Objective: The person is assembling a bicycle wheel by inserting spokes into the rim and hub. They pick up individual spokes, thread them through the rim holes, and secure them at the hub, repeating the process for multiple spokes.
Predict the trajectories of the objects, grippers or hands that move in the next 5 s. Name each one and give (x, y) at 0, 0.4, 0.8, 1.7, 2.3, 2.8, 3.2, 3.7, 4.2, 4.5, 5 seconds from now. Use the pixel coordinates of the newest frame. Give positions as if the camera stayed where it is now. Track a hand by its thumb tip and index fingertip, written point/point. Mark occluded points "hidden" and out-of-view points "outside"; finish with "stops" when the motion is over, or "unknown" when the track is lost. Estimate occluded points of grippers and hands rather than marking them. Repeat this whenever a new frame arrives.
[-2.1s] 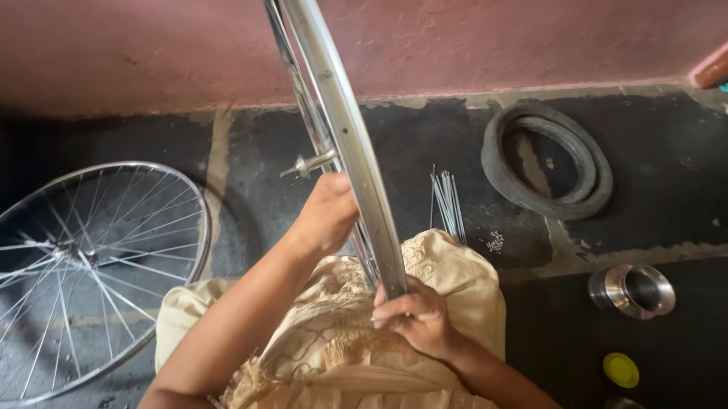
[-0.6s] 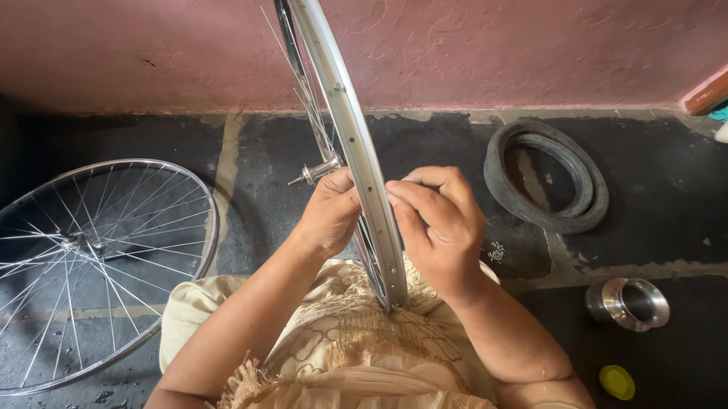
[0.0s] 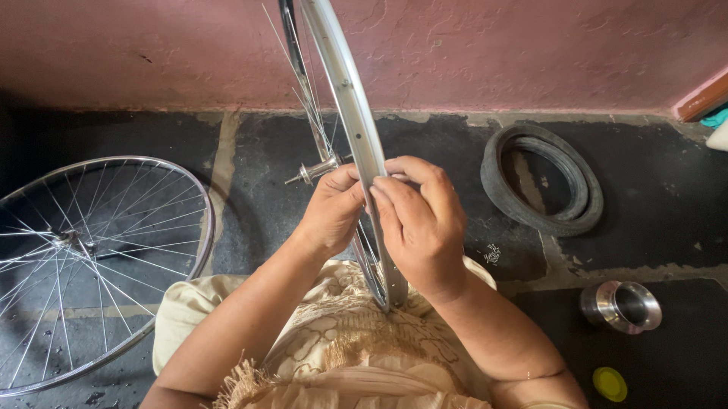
right hand: (378, 188)/(380, 178) (383, 194)/(382, 177) (383, 193)/(384, 176) (401, 184)/(403, 177) (394, 184)/(393, 174) (385, 191)/(384, 174) (394, 202)/(385, 183) (398, 209)/(390, 189) (410, 270)/(431, 239) (407, 273)/(428, 243) (406, 273)/(428, 244)

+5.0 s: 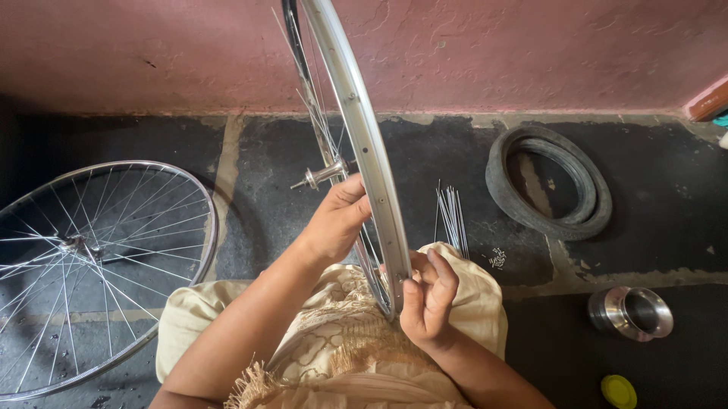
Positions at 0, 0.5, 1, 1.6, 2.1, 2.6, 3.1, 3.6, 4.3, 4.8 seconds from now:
partly laced silver bicycle wheel: (356, 158) (359, 160) (367, 160) (362, 157) (321, 152) (326, 159) (322, 157) (321, 154) (328, 150) (321, 157)
left hand: (379, 198)/(393, 192) (380, 197)/(394, 195) (387, 199)/(394, 190) (352, 187)/(362, 153) (230, 213)/(241, 147) (236, 237)/(248, 186) (237, 237)/(248, 176) (248, 249)/(262, 187) (284, 270)/(280, 239) (283, 209)/(290, 161)
right hand: (407, 281)/(430, 253) (410, 283)/(429, 258) (412, 287)/(432, 266) (374, 284)/(390, 242) (358, 237)/(351, 221) (354, 135)/(366, 129) (338, 159)/(342, 147) (320, 160)/(303, 139) (337, 150)/(338, 140) (310, 181)/(307, 172)

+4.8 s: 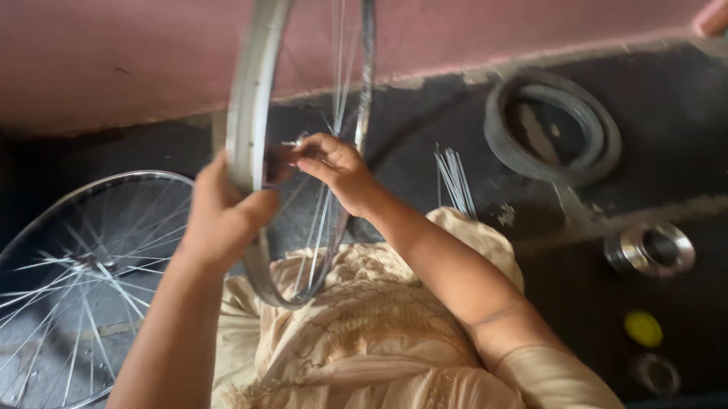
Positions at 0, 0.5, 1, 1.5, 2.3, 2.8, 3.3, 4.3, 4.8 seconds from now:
partly laced silver bicycle wheel: (305, 139) (312, 144) (319, 131) (330, 131) (359, 140) (365, 131) (349, 136) stops
small metal spoke nipple: hidden hidden hidden hidden (388, 294) (393, 288) (379, 301) (432, 206) hidden
left hand: (273, 198)/(272, 148) (243, 250)/(237, 204) (239, 230)/(242, 170) (247, 226)/(248, 193) (374, 198)/(397, 179) (388, 172)/(398, 174) (388, 189)/(396, 192) (379, 187)/(387, 188) (381, 186)/(390, 179)
right hand: (300, 166)/(295, 157) (485, 209)/(489, 197) (489, 218)/(486, 212) (495, 209)/(495, 204) (392, 301)/(390, 290) (396, 294)/(395, 285) (385, 306)/(381, 299) (435, 210)/(439, 199) (396, 185)/(393, 178)

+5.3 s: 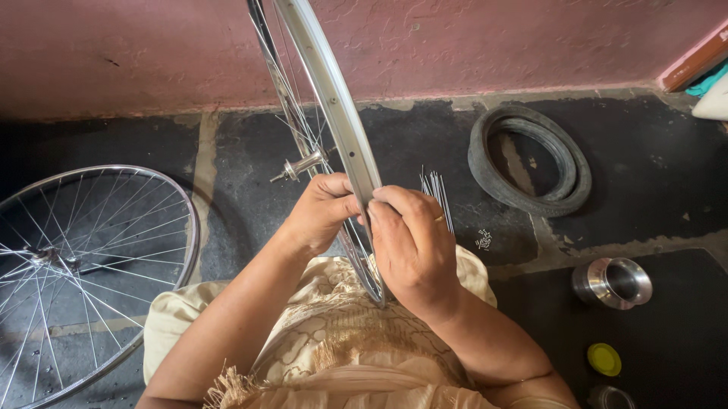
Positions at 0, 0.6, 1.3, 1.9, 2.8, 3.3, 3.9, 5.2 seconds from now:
partly laced silver bicycle wheel: (332, 152) (321, 148) (328, 151) (330, 152) (294, 148) (291, 152) stops
left hand: (362, 202)/(371, 197) (359, 195)/(379, 192) (367, 201)/(380, 197) (363, 202)/(376, 202) (263, 217)/(258, 189) (210, 245)/(211, 214) (216, 249)/(216, 223) (226, 251)/(227, 210)
right hand: (369, 209)/(371, 198) (381, 215)/(369, 202) (395, 262)/(413, 235) (392, 267)/(409, 239) (309, 297)/(290, 271) (347, 160)/(347, 155) (327, 122)/(326, 117) (278, 160)/(276, 148)

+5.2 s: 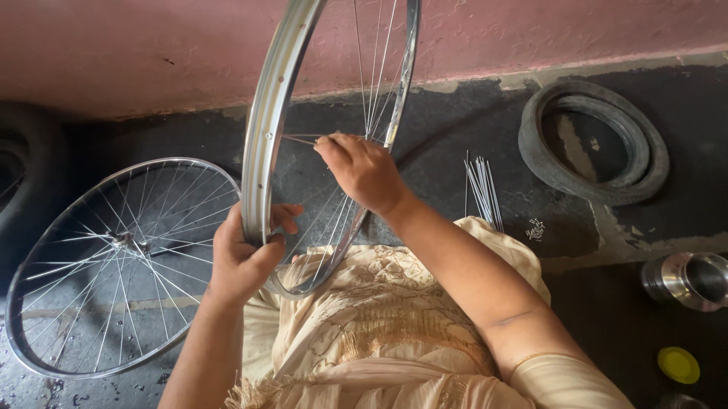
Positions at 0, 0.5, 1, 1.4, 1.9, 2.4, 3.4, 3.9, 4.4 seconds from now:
partly laced silver bicycle wheel: (332, 141) (333, 139) (334, 142) (334, 146) (330, 143) (349, 141) (347, 131) (341, 130) (369, 138)
left hand: (275, 240)/(276, 200) (279, 243)/(281, 211) (282, 250)/(285, 223) (292, 282)/(296, 253) (304, 282)/(299, 263) (320, 200)/(334, 161) (259, 223)/(268, 170) (248, 222)/(259, 190) (400, 196)/(394, 172)
right hand: (322, 151)/(320, 139) (323, 133)/(325, 118) (341, 118)/(337, 108) (345, 139)/(342, 130) (327, 165)/(329, 154) (339, 163)/(339, 154) (531, 238)/(540, 234) (547, 237)/(552, 234) (409, 275)/(409, 268)

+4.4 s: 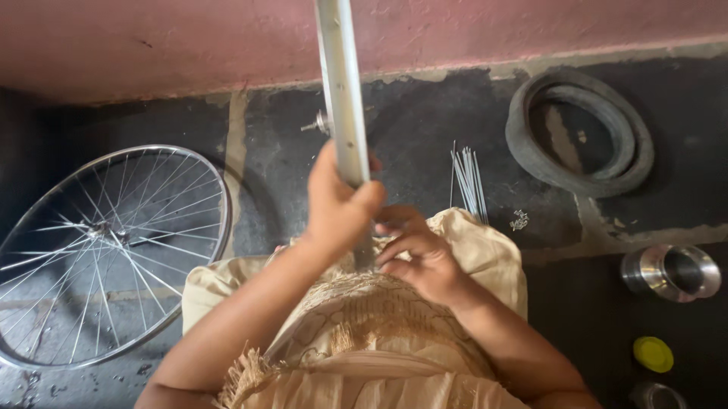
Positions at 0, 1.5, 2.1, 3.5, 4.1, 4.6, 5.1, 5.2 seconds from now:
partly laced silver bicycle wheel: (344, 125) (369, 127) (370, 129) (380, 128) (364, 131) stops
small metal spoke nipple: hidden hidden hidden hidden (387, 292) (415, 202) hidden hidden
left hand: (375, 186)/(368, 161) (395, 216)/(405, 218) (392, 199)/(402, 205) (399, 207)/(405, 212) (391, 188)/(402, 197) (400, 190)/(408, 189) stops
right hand: (385, 266)/(384, 259) (389, 312)/(387, 303) (381, 294)/(378, 289) (386, 297)/(383, 290) (396, 291)/(396, 283) (422, 206)/(420, 196) (409, 196)/(409, 189) (406, 198)/(408, 189)

